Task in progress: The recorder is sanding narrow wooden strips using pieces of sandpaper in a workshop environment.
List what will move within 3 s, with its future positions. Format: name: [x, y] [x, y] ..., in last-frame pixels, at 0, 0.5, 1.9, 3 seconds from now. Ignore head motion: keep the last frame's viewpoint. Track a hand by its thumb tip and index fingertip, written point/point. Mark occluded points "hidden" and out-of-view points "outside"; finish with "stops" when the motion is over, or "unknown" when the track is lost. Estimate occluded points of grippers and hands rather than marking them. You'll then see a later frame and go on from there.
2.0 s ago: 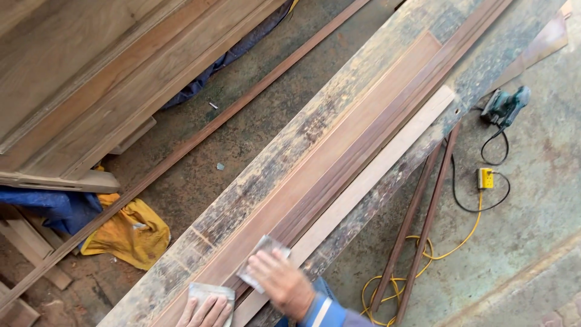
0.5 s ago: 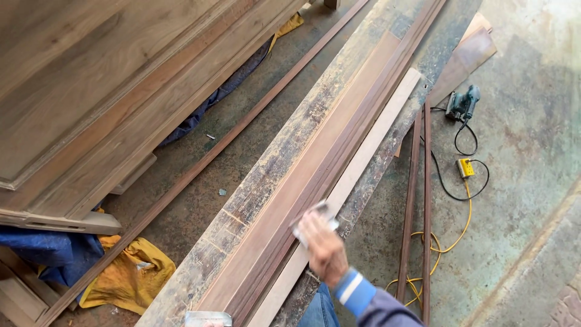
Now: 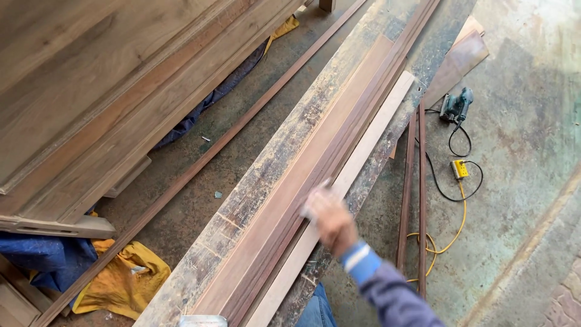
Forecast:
folded brown-grey sandpaper: [318, 200] [282, 258] [242, 277] outside
right hand: [315, 199]/[310, 196] [277, 253]/[272, 251] [250, 275]/[241, 266] outside

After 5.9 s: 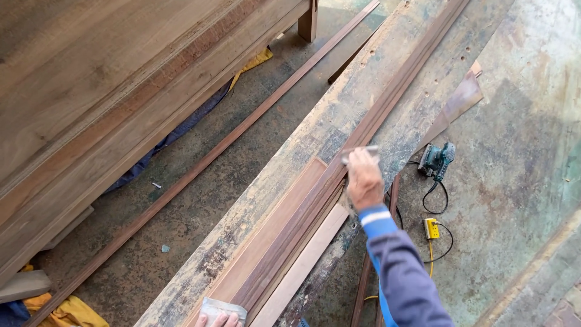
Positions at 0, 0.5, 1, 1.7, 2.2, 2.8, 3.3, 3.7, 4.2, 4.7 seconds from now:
folded brown-grey sandpaper: [360, 156] [338, 183] [296, 256] [326, 203] [313, 223] [277, 259] [276, 262] [300, 225] [290, 229] [263, 274]
folded pale grey sandpaper: hidden hidden [221, 323] outside outside [219, 325] [223, 323] [220, 326] [220, 323] outside
right hand: [340, 173]/[337, 170] [323, 198]/[319, 198] [296, 255]/[291, 248] [311, 215]/[312, 211] [295, 235]/[291, 228] [269, 249]/[267, 253] [269, 259]/[265, 260] [293, 217]/[292, 218] [287, 226]/[283, 221] [257, 272]/[255, 270]

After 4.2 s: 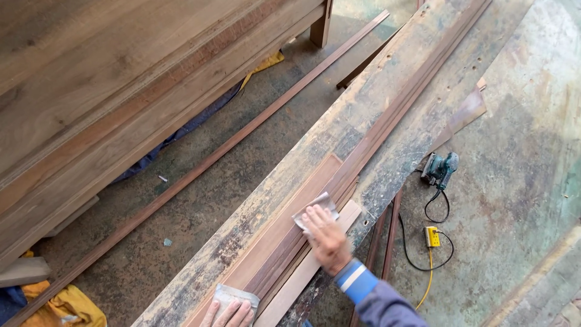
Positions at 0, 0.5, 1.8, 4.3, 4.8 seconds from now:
folded brown-grey sandpaper: [315, 214] [289, 255] outside [250, 315] [251, 297]
folded pale grey sandpaper: [234, 306] [234, 315] outside hidden hidden
left hand: [241, 324]/[251, 312] outside/[250, 314] outside unknown
right hand: [312, 211]/[307, 206] [284, 252]/[281, 251] outside [242, 314]/[241, 308] [247, 302]/[243, 302]

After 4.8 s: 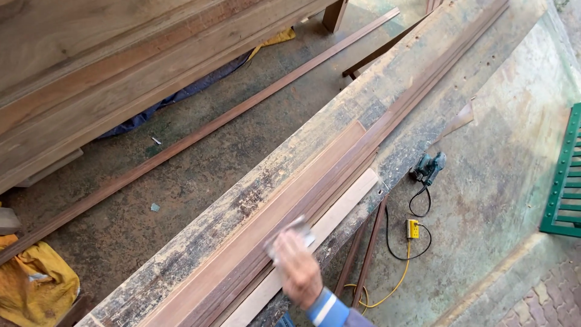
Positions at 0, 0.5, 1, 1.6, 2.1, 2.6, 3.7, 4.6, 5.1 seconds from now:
folded brown-grey sandpaper: [290, 238] [268, 237] [252, 259] outside outside outside [217, 310] outside outside
right hand: [286, 242]/[280, 244] [259, 251]/[258, 234] [240, 269]/[239, 254] outside outside outside [205, 320]/[202, 316] outside outside

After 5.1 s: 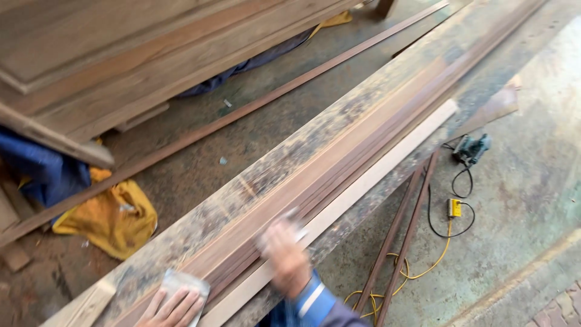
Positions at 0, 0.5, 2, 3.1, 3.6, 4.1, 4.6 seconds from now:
folded brown-grey sandpaper: [281, 233] [423, 115] [436, 97] [432, 93] [429, 97] [426, 95] [420, 94]
folded pale grey sandpaper: [182, 295] hidden [331, 199] [366, 159] [392, 138] [299, 200] [249, 243]
right hand: [280, 240]/[274, 229] [413, 119]/[410, 120] [426, 104]/[427, 95] [422, 100]/[422, 92] [419, 102]/[418, 95] [420, 105]/[417, 98] [421, 106]/[416, 100]

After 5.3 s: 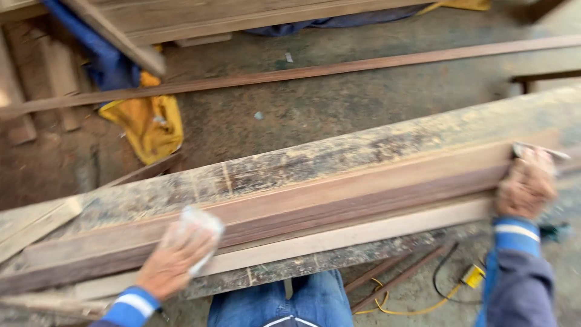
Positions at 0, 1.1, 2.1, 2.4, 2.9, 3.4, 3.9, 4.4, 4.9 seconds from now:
folded brown-grey sandpaper: [538, 156] [473, 189] [478, 186] [479, 189] [452, 206] [353, 227] [337, 228] [341, 227] [447, 195]
folded pale grey sandpaper: [199, 237] [382, 203] [231, 243] [346, 209] [167, 257] [163, 258] [147, 264] [160, 253] [391, 202]
left hand: [206, 257]/[226, 236] [367, 226]/[398, 209] [229, 260]/[258, 243] [333, 228]/[360, 215] [152, 274]/[179, 262] [150, 285]/[175, 265] [142, 299]/[159, 276] [158, 270]/[171, 264] [373, 227]/[402, 209]
right hand: [527, 167]/[526, 155] [455, 191]/[465, 180] [456, 187]/[466, 177] [458, 190]/[467, 180] [425, 203]/[420, 205] [321, 224]/[319, 220] [308, 227]/[304, 224] [331, 231]/[323, 222] [428, 194]/[437, 184]

